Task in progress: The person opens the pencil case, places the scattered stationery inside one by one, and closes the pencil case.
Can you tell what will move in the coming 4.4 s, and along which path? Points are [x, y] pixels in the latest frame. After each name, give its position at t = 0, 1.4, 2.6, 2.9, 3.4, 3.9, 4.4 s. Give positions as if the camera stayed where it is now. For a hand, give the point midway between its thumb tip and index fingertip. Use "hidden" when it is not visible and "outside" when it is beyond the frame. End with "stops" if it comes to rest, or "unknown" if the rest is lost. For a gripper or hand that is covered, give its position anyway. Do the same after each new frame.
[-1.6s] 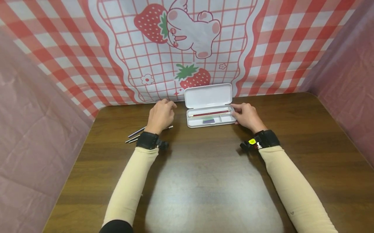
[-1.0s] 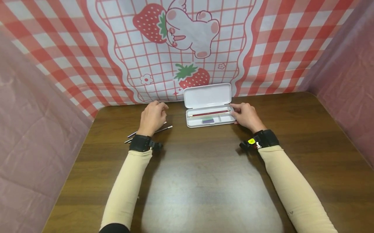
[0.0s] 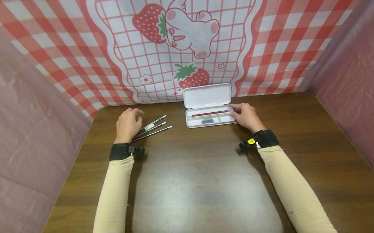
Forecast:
dark blue pencil: [147, 126] [147, 126] [146, 124] [146, 125] [147, 121] [146, 112] [148, 111]
left hand: [145, 116] [146, 124] [146, 128] [146, 128] [145, 125] [144, 116] [146, 116]

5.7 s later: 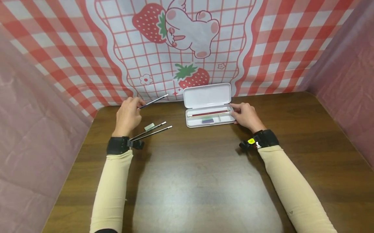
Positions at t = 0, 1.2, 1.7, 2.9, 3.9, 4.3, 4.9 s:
dark blue pencil: [148, 104] [167, 104] [176, 104] [199, 109] [206, 108] stops
left hand: [145, 108] [164, 107] [172, 107] [193, 110] [202, 110] [202, 112] [205, 112]

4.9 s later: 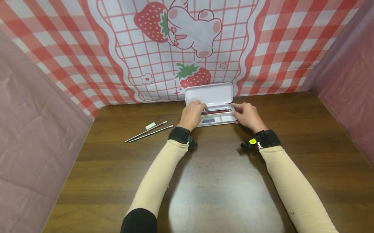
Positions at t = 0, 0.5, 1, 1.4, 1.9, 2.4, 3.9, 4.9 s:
left hand: [206, 112] [208, 112] [208, 112] [209, 112] [210, 112] [211, 109] [201, 104] [178, 110]

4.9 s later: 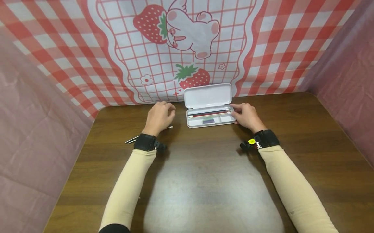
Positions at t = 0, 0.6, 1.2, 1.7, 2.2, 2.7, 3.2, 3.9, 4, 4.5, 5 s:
left hand: [177, 111] [165, 113] [152, 113] [151, 113] [155, 120] [157, 125] [157, 126] [156, 125] [156, 125] [156, 125] [155, 121]

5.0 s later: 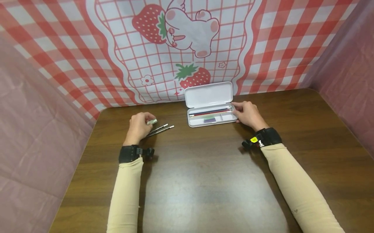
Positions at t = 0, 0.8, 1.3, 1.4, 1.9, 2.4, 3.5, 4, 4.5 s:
light green eraser: [152, 122] [155, 118] [156, 112] [158, 112] [171, 113] [183, 112] [198, 110] [199, 116] [198, 119]
left hand: [156, 121] [159, 118] [160, 113] [162, 113] [175, 113] [187, 112] [204, 111] [203, 116] [202, 119]

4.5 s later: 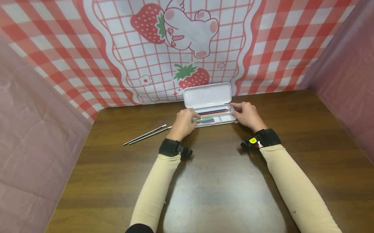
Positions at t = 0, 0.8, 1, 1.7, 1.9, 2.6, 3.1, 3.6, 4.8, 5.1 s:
left hand: [201, 120] [201, 121] [201, 121] [203, 119] [203, 113] [204, 111] [191, 113] [178, 115] [158, 120] [154, 125]

